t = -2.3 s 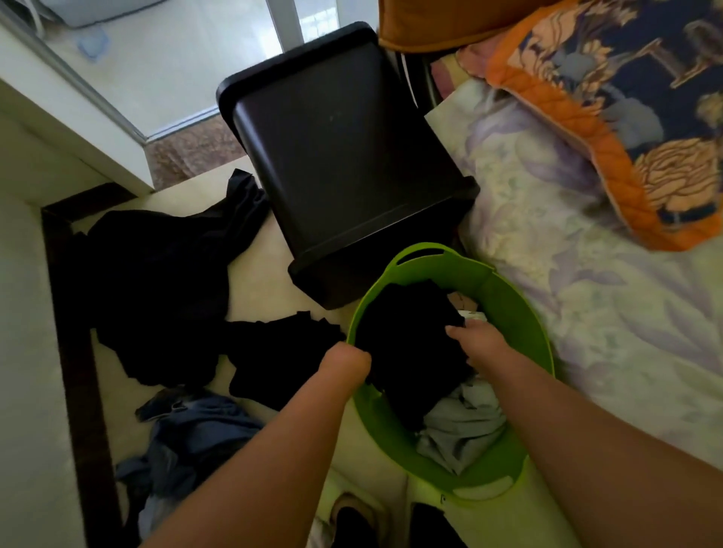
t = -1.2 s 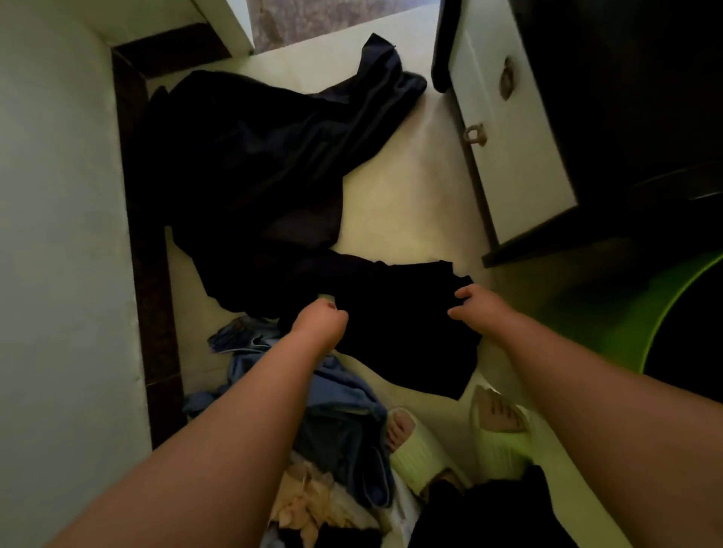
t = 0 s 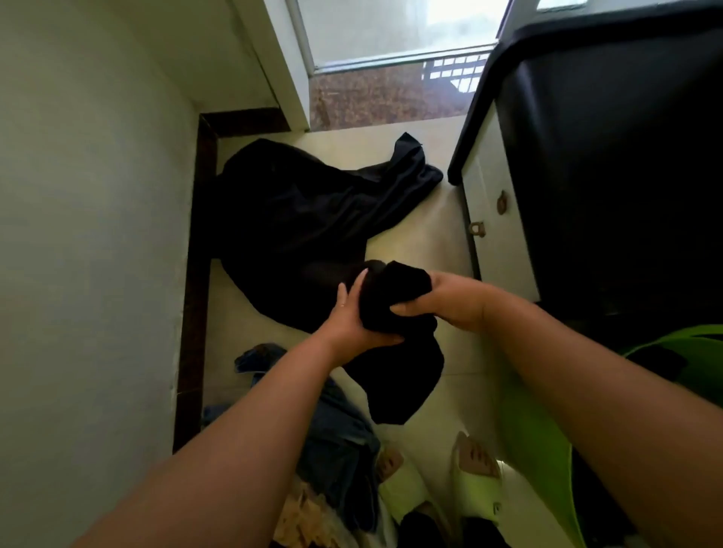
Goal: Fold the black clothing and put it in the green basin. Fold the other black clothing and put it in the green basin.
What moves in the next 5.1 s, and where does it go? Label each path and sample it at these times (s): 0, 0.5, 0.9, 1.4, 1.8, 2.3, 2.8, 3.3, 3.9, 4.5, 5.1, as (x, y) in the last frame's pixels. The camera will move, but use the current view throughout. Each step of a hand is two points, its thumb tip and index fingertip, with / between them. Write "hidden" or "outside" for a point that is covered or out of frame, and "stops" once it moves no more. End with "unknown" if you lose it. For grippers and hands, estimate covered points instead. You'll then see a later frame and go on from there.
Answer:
small black garment: (398, 333) (378, 179) (484, 48) (414, 111) (408, 229) (472, 238) (633, 261) (714, 422) (670, 430) (683, 418) (683, 418)
left hand: (401, 334)/(367, 272) (364, 110)/(377, 123) outside outside (393, 193)/(348, 179) (485, 254)/(488, 260) outside outside (711, 429)/(680, 387) (424, 341)/(407, 301) (320, 241)/(312, 230)
right hand: (391, 313)/(387, 298) (467, 225)/(479, 193) unknown

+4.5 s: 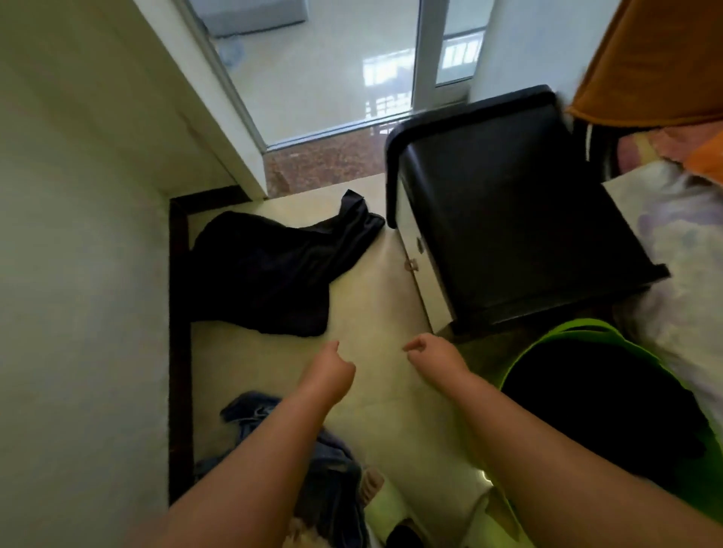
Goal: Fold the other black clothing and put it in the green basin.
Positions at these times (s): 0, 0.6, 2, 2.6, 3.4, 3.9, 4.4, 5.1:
black garment with white stripes: (271, 271) (271, 271) (271, 271) (240, 252) (271, 278) (304, 338) (310, 370) (347, 377)
left hand: (345, 364)/(335, 336) (265, 300)/(260, 291) (224, 265)/(228, 260) (257, 237)/(264, 239) (250, 283)/(249, 264) (263, 374)/(282, 361) (249, 327)/(256, 326) (344, 424)/(368, 421)
right hand: (411, 351)/(401, 350) (326, 269)/(319, 270) (270, 240)/(268, 240) (257, 243)/(256, 250) (299, 238)/(313, 236) (299, 322)/(292, 306) (341, 389)/(321, 386) (348, 336)/(349, 345)

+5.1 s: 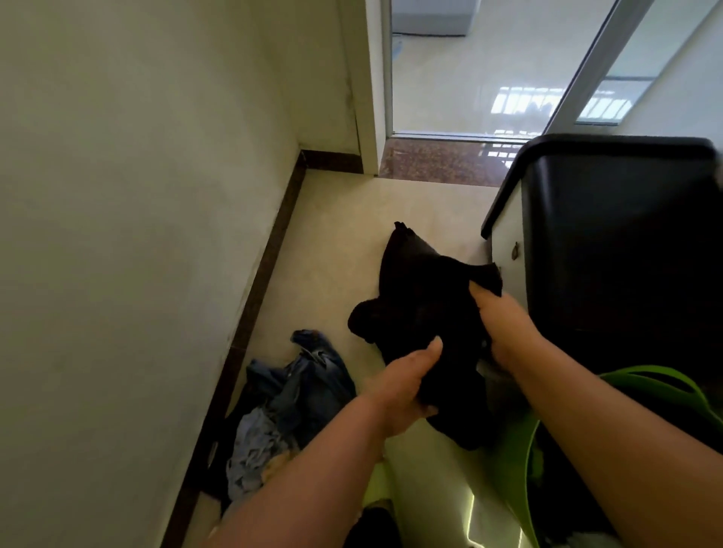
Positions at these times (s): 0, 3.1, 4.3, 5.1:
black garment with white stripes: (435, 322) (491, 366) (450, 392) (440, 396)
left hand: (442, 340)/(455, 353) (505, 239)/(471, 191) (349, 207)/(345, 249) (330, 352)/(330, 359)
right hand: (466, 275)/(458, 288) (508, 322)/(515, 297) (532, 355)/(538, 341) (528, 333)/(525, 331)

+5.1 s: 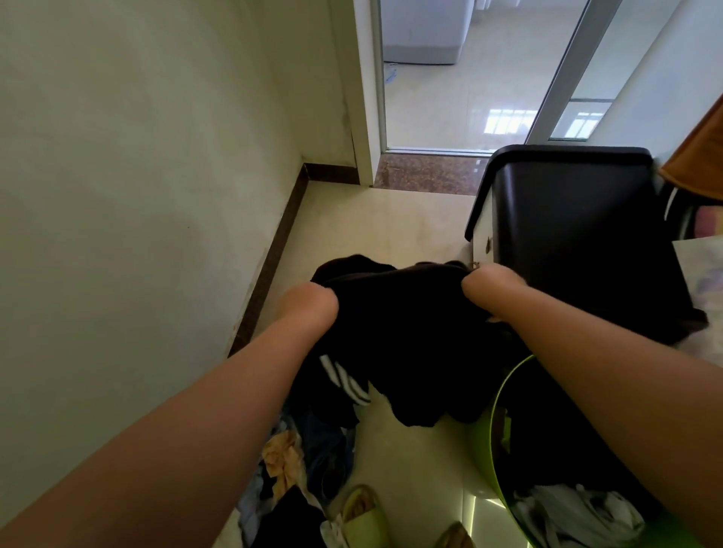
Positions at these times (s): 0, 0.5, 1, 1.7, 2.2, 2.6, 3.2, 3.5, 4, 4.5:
black garment with white stripes: (401, 333) (391, 307) (385, 295) (398, 298) (395, 247) (416, 292) (392, 296) (377, 242) (542, 295) (605, 445)
left hand: (317, 301)/(318, 311) (361, 292)/(363, 278) (338, 255)/(332, 270) (396, 251)/(375, 221) (349, 197)/(361, 201) (357, 282)/(368, 297) (339, 346)/(339, 358) (336, 283)/(340, 291) (496, 321)/(500, 347) (556, 378)/(527, 385)
right hand: (469, 285)/(470, 288) (432, 284)/(422, 261) (421, 245)/(440, 253) (364, 201)/(359, 223) (461, 282)/(450, 323) (397, 296)/(404, 308) (423, 244)/(405, 251) (402, 279)/(402, 275) (572, 339)/(569, 326) (648, 476)/(650, 467)

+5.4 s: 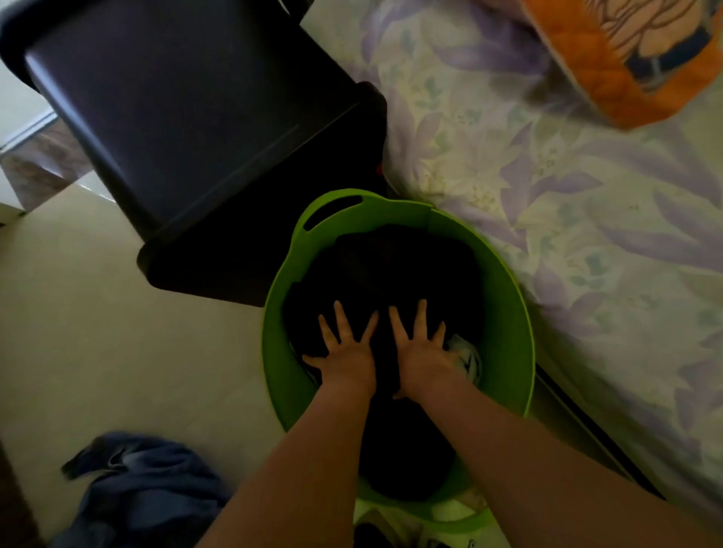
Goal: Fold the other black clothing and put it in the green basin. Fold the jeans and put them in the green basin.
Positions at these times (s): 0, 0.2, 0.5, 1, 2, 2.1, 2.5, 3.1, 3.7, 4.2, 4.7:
black garment with white stripes: (386, 316) (379, 317) (374, 311) (345, 345) (266, 466) stops
blue jeans: (147, 492) (147, 492) (147, 492) (147, 492) (147, 492) (147, 492) (147, 492) outside outside outside outside
left hand: (376, 388)/(371, 307) (362, 363)/(361, 300) (354, 350)/(360, 298) (334, 398)/(335, 333) outside outside outside outside outside outside outside
right hand: (388, 394)/(396, 305) (379, 368)/(382, 302) (380, 351)/(382, 297) (364, 400)/(390, 312) outside outside outside/(200, 521) outside outside outside outside

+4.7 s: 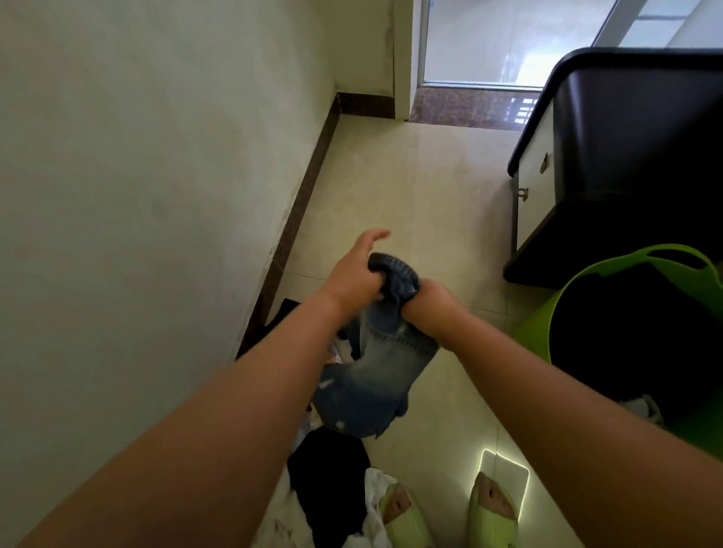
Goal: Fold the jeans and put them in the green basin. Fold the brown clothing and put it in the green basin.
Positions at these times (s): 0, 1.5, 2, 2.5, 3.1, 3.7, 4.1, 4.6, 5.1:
blue jeans: (378, 356) (580, 218) outside outside (674, 351) (635, 374) (682, 378) (636, 386) hidden
left hand: (383, 276)/(387, 239) (559, 198)/(551, 216) outside outside/(647, 292) (638, 405)/(643, 336) (573, 408)/(616, 364) (606, 400)/(624, 370) (407, 367)/(422, 337) (299, 472)/(300, 468)
right hand: (406, 303)/(405, 307) (636, 243)/(626, 240) unknown

